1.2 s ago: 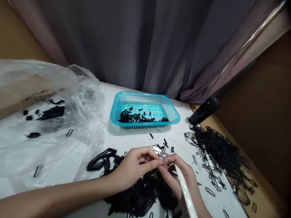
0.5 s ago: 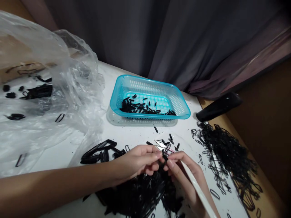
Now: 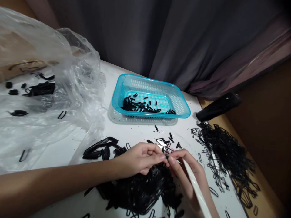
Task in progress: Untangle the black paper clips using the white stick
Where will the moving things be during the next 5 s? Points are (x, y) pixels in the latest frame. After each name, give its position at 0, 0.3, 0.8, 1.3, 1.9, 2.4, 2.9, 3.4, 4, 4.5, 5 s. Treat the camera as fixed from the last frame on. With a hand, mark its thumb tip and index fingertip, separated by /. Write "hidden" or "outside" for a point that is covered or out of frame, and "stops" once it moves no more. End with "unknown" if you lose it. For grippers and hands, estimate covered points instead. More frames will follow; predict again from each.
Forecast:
white stick with blade tip: (196, 187) (182, 192) (194, 194) (197, 192) (208, 193) (209, 192) (196, 187) (205, 190) (188, 190) (185, 190) (196, 189)
tangled bunch of black clips: (148, 183) (146, 188) (146, 191) (146, 191) (146, 192) (146, 192) (147, 189) (148, 187) (148, 186) (148, 190) (149, 193)
left hand: (170, 158)/(164, 163) (171, 165)/(163, 172) (172, 174)/(160, 178) (173, 176)/(159, 178) (174, 171)/(163, 179) (171, 172)/(165, 165) (169, 166)/(162, 167) (170, 166)/(163, 167) (168, 159)/(160, 164) (168, 161)/(161, 174) (169, 169)/(163, 183)
right hand: (170, 157)/(168, 162) (163, 160)/(166, 178) (167, 164)/(166, 186) (169, 168)/(169, 188) (173, 160)/(173, 181) (172, 157)/(175, 186) (176, 151)/(168, 157) (177, 161)/(174, 157) (172, 169)/(166, 161) (168, 169)/(163, 162) (166, 171)/(167, 169)

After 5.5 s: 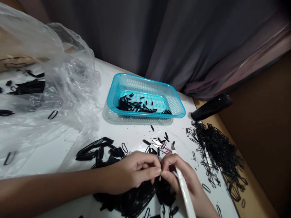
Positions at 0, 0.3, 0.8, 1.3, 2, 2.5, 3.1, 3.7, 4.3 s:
white stick with blade tip: (184, 189) (171, 189) (165, 190) (176, 189) (169, 187) (169, 184) (168, 193) (180, 174) (171, 180)
tangled bunch of black clips: (145, 193) (143, 192) (141, 192) (143, 185) (142, 188) (142, 188) (145, 194) (146, 191) (146, 188)
left hand: (164, 171)/(156, 179) (162, 163)/(154, 176) (160, 159)/(148, 176) (155, 145)/(150, 164) (159, 150)/(148, 173) (157, 150)/(146, 169) (157, 163)/(155, 178) (157, 161)/(151, 179) (158, 154)/(152, 175)
right hand: (163, 172)/(164, 175) (163, 172)/(161, 173) (161, 172)/(156, 173) (165, 161)/(164, 164) (164, 166)/(159, 170) (163, 163)/(158, 165) (161, 165)/(170, 179) (174, 154)/(179, 151) (164, 162)/(166, 156)

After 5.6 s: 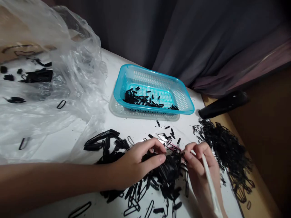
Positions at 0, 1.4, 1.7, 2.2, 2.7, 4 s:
white stick with blade tip: (211, 183) (213, 177) (207, 168) (215, 173) (208, 192) (184, 180)
tangled bunch of black clips: (167, 170) (164, 168) (168, 166) (171, 173) (169, 176) (161, 172)
left hand: (164, 155)/(165, 156) (164, 150)/(165, 155) (164, 151)/(163, 149) (163, 152)/(164, 147) (163, 154)/(163, 148) (160, 153)/(157, 150)
right hand: (185, 151)/(199, 160) (176, 164)/(175, 166) (181, 164)/(184, 170) (189, 172)/(188, 177) (177, 166)/(174, 166) (166, 166)/(161, 157)

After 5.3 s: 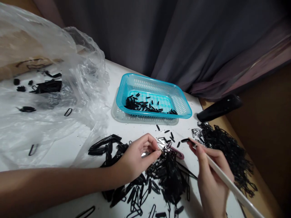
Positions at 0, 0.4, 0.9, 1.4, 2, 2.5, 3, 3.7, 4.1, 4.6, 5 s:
white stick with blade tip: (224, 177) (218, 165) (208, 183) (210, 174) (211, 174) (204, 180) (207, 178) (208, 175) (209, 179) (207, 183) (204, 181)
tangled bunch of black clips: (171, 176) (170, 175) (170, 178) (171, 177) (171, 176) (169, 181) (170, 180) (169, 178) (169, 178) (169, 179) (168, 181)
left hand: (161, 152)/(156, 151) (160, 151)/(157, 150) (163, 158)/(165, 157) (164, 158)/(163, 160) (161, 147)/(158, 150) (165, 165)/(156, 156) (166, 161)/(163, 161) (167, 155)/(161, 154) (167, 155)/(165, 151) (167, 155)/(163, 156) (166, 157)/(163, 160)
right hand: (196, 150)/(194, 148) (195, 145)/(193, 151) (174, 161)/(171, 163) (182, 155)/(177, 160) (183, 154)/(177, 157) (175, 160)/(171, 165) (177, 159)/(175, 165) (184, 156)/(181, 166) (182, 158)/(179, 166) (176, 160)/(173, 167) (170, 160)/(167, 156)

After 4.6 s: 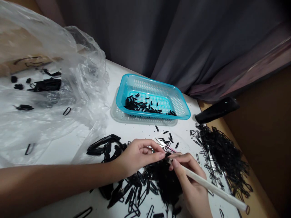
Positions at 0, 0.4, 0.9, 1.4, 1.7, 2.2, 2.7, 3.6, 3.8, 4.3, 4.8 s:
white stick with blade tip: (205, 183) (202, 181) (199, 176) (221, 187) (214, 189) (198, 185) (197, 184) (205, 188) (209, 185) (208, 185) (205, 183)
tangled bunch of black clips: (167, 180) (167, 182) (167, 182) (170, 179) (169, 179) (169, 181) (168, 181) (168, 186) stops
left hand: (166, 156)/(162, 157) (165, 158)/(161, 161) (165, 157)/(161, 159) (158, 154)/(158, 152) (158, 156)/(160, 156) (162, 154)/(159, 150) (165, 156)/(158, 154) (169, 161)/(163, 166) (169, 161)/(162, 165) (167, 166)/(163, 162) (166, 169)/(163, 166)
right hand: (174, 160)/(172, 168) (169, 161)/(166, 156) (169, 159)/(166, 158) (203, 154)/(184, 151) (188, 152)/(176, 157) (167, 157)/(169, 155) (167, 160)/(175, 159) (166, 167)/(176, 168) (171, 162)/(182, 165) (171, 160)/(182, 165) (170, 163)/(181, 166)

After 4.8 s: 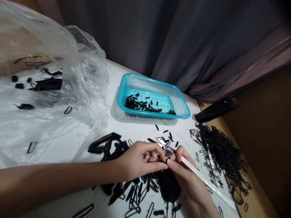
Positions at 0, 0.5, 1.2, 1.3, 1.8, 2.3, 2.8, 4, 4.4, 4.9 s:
white stick with blade tip: (205, 180) (202, 178) (208, 178) (209, 180) (203, 185) (206, 183) (205, 181) (205, 182) (208, 182) (208, 185)
left hand: (166, 167)/(163, 164) (166, 168)/(161, 168) (166, 170)/(165, 159) (166, 170)/(165, 160) (163, 162)/(164, 161) (165, 164)/(164, 164) (164, 165)/(163, 169) (163, 163)/(164, 170) (166, 171)/(167, 153) (167, 164)/(161, 166)
right hand: (170, 161)/(180, 164) (173, 158)/(181, 162) (175, 157)/(182, 159) (173, 158)/(180, 159) (169, 162)/(178, 163) (168, 160)/(179, 161) (168, 162)/(179, 164) (170, 159)/(180, 164) stops

